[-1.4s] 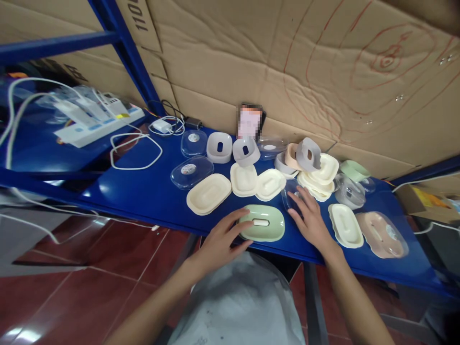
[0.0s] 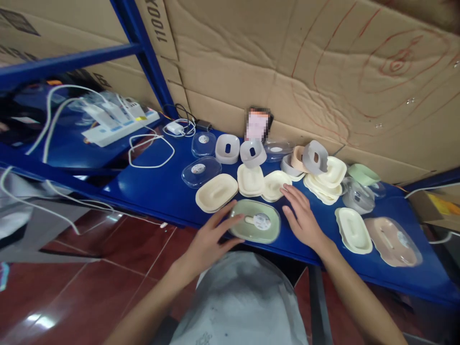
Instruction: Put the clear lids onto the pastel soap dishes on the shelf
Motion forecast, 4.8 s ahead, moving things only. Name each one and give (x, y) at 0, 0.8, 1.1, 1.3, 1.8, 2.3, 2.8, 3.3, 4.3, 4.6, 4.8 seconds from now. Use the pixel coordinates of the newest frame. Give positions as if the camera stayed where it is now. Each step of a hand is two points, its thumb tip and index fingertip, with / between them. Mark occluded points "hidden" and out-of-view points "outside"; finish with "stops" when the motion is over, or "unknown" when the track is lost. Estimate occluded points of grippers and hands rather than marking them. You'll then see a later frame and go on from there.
green soap dish: (254, 221) (158, 183) stops
clear lid with sticker: (257, 221) (155, 180) stops
cream soap dish base: (251, 179) (262, 202) (269, 200) (278, 200) (271, 202) (270, 205) (275, 224) (270, 245) hidden hidden hidden
cream soap dish base: (216, 193) (216, 193) (221, 191) (227, 196) (229, 192) (236, 193) stops
cream soap dish base: (275, 186) (295, 201) (320, 203) stops
lilac slotted soap dish: (253, 152) (253, 152) (253, 152) (253, 152) (253, 152) (259, 154) (278, 205) (273, 224) (269, 218) stops
clear lid with sticker: (201, 171) (201, 171) (201, 171) (201, 171) (201, 171) (201, 171) (201, 171) (201, 171) (213, 166) (244, 176) (273, 205)
left hand: (240, 236)/(244, 217) (164, 201)/(141, 185) (225, 212)/(227, 200) (225, 210)/(227, 208) (240, 191)/(244, 177) (253, 174)/(253, 162) (249, 211)/(266, 206) (255, 239)/(264, 213) (216, 174)/(209, 160) (240, 188)/(236, 168) (267, 223)/(270, 200)
right hand: (286, 211)/(280, 191) (269, 222)/(275, 208) (285, 216)/(282, 203) (287, 222)/(291, 206) (278, 223)/(278, 211) (293, 225)/(289, 208) (287, 228)/(284, 211) (281, 246)/(277, 237) (273, 239)/(271, 222) (275, 240)/(283, 213) (280, 233)/(291, 207)

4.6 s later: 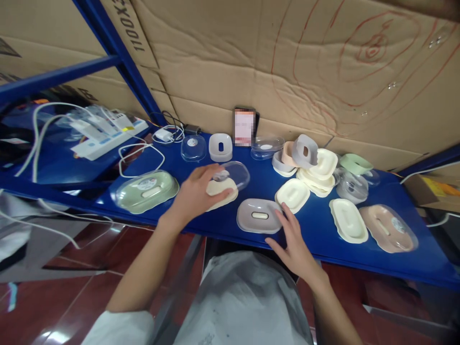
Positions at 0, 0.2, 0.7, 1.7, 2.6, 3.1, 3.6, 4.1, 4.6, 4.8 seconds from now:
cream soap dish base: (222, 194) (222, 194) (222, 194) (215, 196) (259, 211) (259, 211) (259, 211) (259, 211) hidden hidden
cream soap dish base: (293, 196) (293, 196) (293, 196) (293, 196) (301, 205) stops
lilac slotted soap dish: (259, 216) (260, 215) (263, 216) (195, 173) (206, 182) stops
lilac slotted soap dish: (221, 147) (221, 147) (221, 147) (221, 147) (221, 147) (222, 144) (236, 154) (254, 198) (252, 207) (254, 210)
clear lid with sticker: (230, 176) (261, 202) (262, 211) (193, 167) (203, 176) stops
left hand: (229, 189)/(224, 170) (258, 221)/(260, 198) (255, 234)/(265, 209) (201, 184)/(192, 167) (210, 148)/(205, 144) (243, 163)/(234, 153) (228, 164)/(234, 156) (232, 215)/(250, 209) (241, 221)/(244, 219) (200, 151)/(194, 149)
right hand: (269, 237)/(274, 210) (273, 230)/(281, 203) (273, 233)/(270, 214) (224, 222)/(218, 203) (302, 222)/(296, 215) (294, 221)/(299, 208) (297, 220)/(297, 207) (281, 222)/(283, 199) (269, 222)/(260, 209) (270, 227)/(263, 213)

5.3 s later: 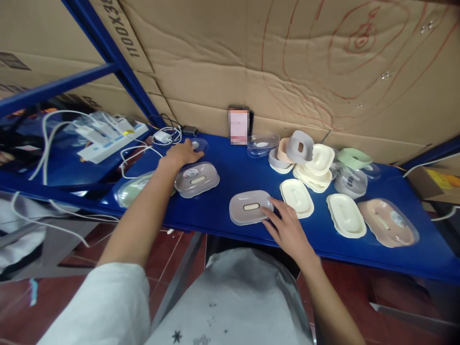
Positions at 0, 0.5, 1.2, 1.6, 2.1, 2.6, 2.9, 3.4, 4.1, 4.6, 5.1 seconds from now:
cream soap dish base: (297, 197) (297, 197) (297, 197) (297, 197) (296, 196) (256, 208) (255, 210) (256, 212) (261, 227) hidden hidden
lilac slotted soap dish: (251, 207) (253, 206) (254, 207) (252, 208) (246, 196) (233, 175) stops
lilac slotted soap dish: (300, 148) (300, 148) (300, 148) (300, 148) (300, 148) (300, 148) (302, 146) (296, 202) (263, 207) (260, 211) (260, 212)
clear lid with sticker: (197, 147) (249, 185) (255, 203) (254, 203) (246, 192) (234, 170) stops
left hand: (206, 154)/(190, 148) (238, 207)/(244, 182) (252, 225)/(255, 197) (254, 223)/(256, 199) (243, 206)/(246, 187) (260, 224)/(265, 217) (253, 226)/(260, 213) (253, 226)/(259, 214) (254, 228)/(260, 214) (252, 228)/(252, 224) (250, 227)/(256, 218)
right hand: (265, 222)/(260, 209) (266, 223)/(277, 198) (268, 220)/(265, 201) (267, 222)/(266, 201) (275, 216)/(276, 196) (300, 188)/(299, 171) (299, 158)/(302, 153) (312, 212)/(327, 197) (271, 226)/(264, 216) (274, 231)/(267, 222) (340, 180)/(349, 171)

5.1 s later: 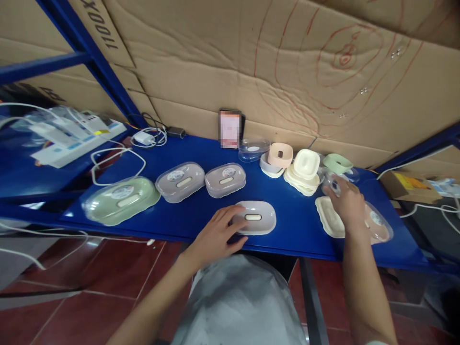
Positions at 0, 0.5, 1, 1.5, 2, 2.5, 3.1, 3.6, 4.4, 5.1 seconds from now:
cream soap dish base: (330, 217) (330, 217) (330, 217) (330, 217) (330, 217) (330, 217) (330, 217) (330, 217) (257, 215) (249, 216)
lilac slotted soap dish: (254, 218) (252, 217) (249, 218) (248, 219) (248, 220) (248, 221) (247, 216) (246, 215) (230, 185) (230, 185)
clear lid with sticker: (333, 184) (273, 204) (273, 193) (272, 197) (248, 215) (249, 216) (248, 212) (247, 211) (231, 180) (231, 180)
left hand: (244, 234)/(250, 225) (241, 232)/(248, 227) (242, 235)/(248, 225) (242, 234)/(245, 216) (243, 235)/(244, 220) (244, 236)/(246, 221) (240, 232)/(243, 214) (237, 229)/(241, 216) (253, 236)/(261, 221) (247, 231)/(254, 225)
right hand: (327, 183)/(335, 175) (271, 221)/(270, 209) (285, 213)/(285, 196) (280, 216)/(282, 199) (260, 237)/(256, 215) (261, 236)/(258, 216) (260, 232)/(257, 211) (261, 231)/(258, 211) (290, 220)/(282, 204) (289, 176)/(292, 160)

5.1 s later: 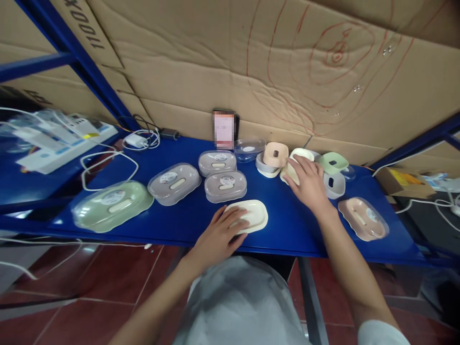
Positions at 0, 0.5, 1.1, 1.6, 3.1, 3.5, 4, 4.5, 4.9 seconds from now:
cream soap dish base: (247, 217) (253, 223) (255, 234) hidden hidden hidden hidden hidden hidden
peach slotted soap dish: (275, 154) (279, 172) (255, 216) (253, 217) stops
clear lid with sticker: hidden hidden hidden hidden (292, 203) (289, 204) (264, 210) (254, 215) (254, 215)
right hand: (285, 176)/(287, 160) (283, 197)/(282, 182) (267, 236)/(260, 226) (263, 238)/(255, 228) (310, 195)/(304, 191) (289, 219)/(294, 201) (280, 227)/(272, 211) (264, 237)/(259, 220) (264, 238)/(258, 224)

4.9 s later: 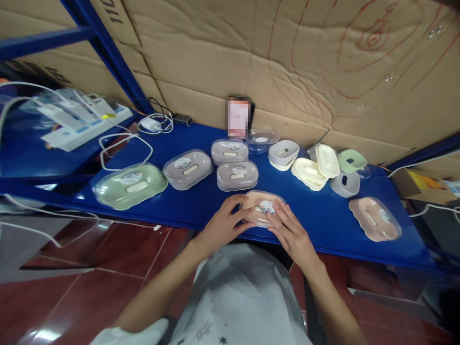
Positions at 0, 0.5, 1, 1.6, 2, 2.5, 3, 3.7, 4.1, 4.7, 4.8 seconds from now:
cream soap dish base: hidden hidden hidden (278, 188) (287, 195) (295, 200) (277, 202) (281, 219) hidden hidden hidden
peach slotted soap dish: (262, 210) (252, 214) (215, 201) (211, 196) stops
lilac slotted soap dish: (283, 153) (283, 153) (277, 154) (285, 171) (268, 211) (266, 219) (276, 201) (284, 204) (275, 208) (264, 202) (264, 203)
clear lid with sticker: (264, 206) (253, 211) (215, 198) (212, 192) stops
clear lid with sticker: (262, 140) (262, 140) (262, 140) (273, 148) (268, 155) (268, 155) (268, 155) (268, 155) (268, 155) (277, 162) (281, 162)
left hand: (253, 223)/(255, 212) (241, 227)/(241, 218) (206, 216)/(200, 207) (225, 224)/(230, 223) (258, 227)/(267, 218) (260, 235)/(265, 227) (268, 220)/(278, 212) (272, 215)/(278, 206) (263, 221)/(270, 217) (260, 223)/(262, 216) (260, 223)/(262, 216)
right hand: (273, 229)/(270, 215) (265, 236)/(260, 216) (276, 156)/(273, 141) (289, 187)/(281, 175) (284, 238)/(277, 223) (297, 218)/(302, 214) (281, 228)/(293, 199) (291, 224)/(290, 212) (285, 230)/(280, 217) (266, 175)/(267, 172) (279, 172)/(277, 171)

